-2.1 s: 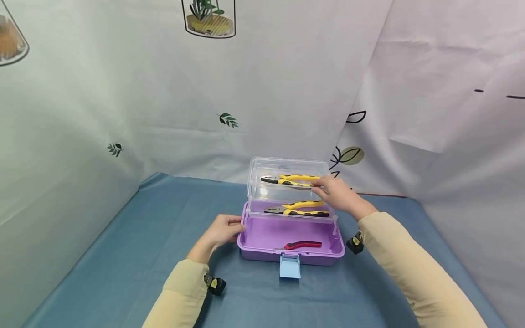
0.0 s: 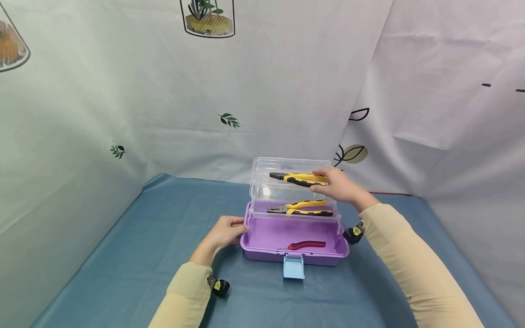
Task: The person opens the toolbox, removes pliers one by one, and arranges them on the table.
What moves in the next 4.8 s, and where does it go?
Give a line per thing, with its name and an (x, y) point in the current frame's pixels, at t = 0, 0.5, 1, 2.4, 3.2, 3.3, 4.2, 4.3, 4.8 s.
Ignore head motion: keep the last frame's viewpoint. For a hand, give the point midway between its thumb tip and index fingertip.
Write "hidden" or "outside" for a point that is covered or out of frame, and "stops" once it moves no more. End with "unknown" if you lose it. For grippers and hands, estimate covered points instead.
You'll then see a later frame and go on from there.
yellow and black pliers: (298, 179) (302, 179) (303, 178) (310, 179) (323, 184) (324, 185) (333, 195) (334, 196) (338, 200)
right hand: (309, 180) (314, 183) (315, 184) (321, 187) (333, 194) (334, 196) (342, 208) (343, 209) (347, 215)

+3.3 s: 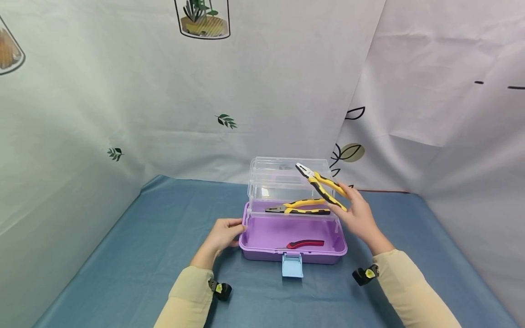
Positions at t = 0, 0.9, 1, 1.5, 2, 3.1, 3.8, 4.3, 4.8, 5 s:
yellow and black pliers: (322, 184) (330, 194) (332, 194) (336, 198) (342, 202) (357, 208) (363, 211) (367, 213) (368, 216) (369, 218)
right hand: (331, 195) (339, 206) (341, 208) (345, 214) (351, 217) (365, 224) (372, 229) (376, 232) stops

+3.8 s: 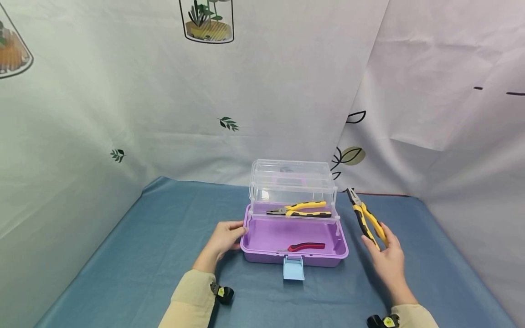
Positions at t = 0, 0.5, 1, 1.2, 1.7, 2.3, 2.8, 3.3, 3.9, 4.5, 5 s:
yellow and black pliers: (364, 214) (367, 217) (368, 220) (369, 221) (369, 226) (368, 230) (367, 231) (365, 231) (361, 232) stops
right hand: (373, 232) (377, 235) (379, 236) (380, 237) (380, 241) (380, 244) (379, 246) (377, 248) stops

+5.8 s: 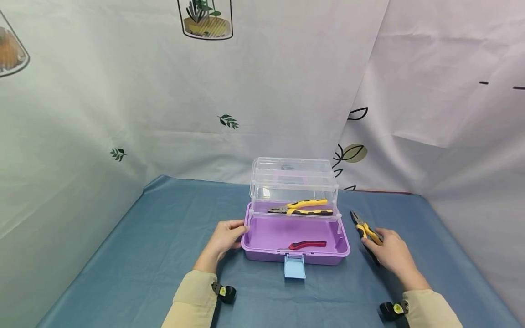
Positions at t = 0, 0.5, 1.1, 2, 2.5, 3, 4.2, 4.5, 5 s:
right hand: (370, 237) (361, 229) (349, 224) (331, 212) (325, 208) (316, 207) (309, 209) (309, 207) (311, 213)

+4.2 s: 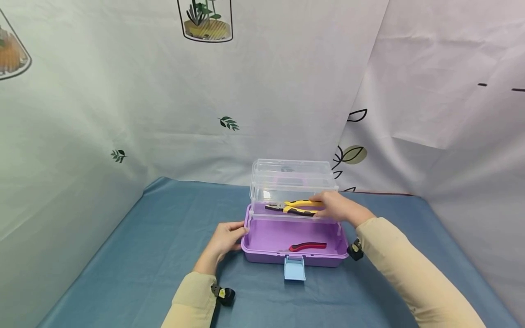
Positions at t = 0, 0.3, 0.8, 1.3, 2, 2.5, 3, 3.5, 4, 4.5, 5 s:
yellow and black pliers: (296, 208) (296, 207) (298, 208) (300, 208) (301, 207) (302, 207) (308, 209) (314, 210) (322, 212) (330, 212) (338, 214)
right hand: (309, 210) (309, 209) (311, 215) (312, 214) (310, 212) (312, 212) (318, 216) (325, 219) (333, 222) (342, 223) (350, 225)

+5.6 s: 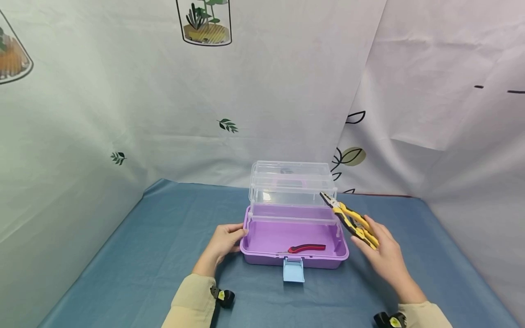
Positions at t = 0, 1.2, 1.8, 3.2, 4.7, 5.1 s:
yellow and black pliers: (346, 216) (362, 218) (371, 220) (387, 225) (389, 228) (388, 230)
right hand: (358, 228) (375, 232) (383, 234) (400, 239) stops

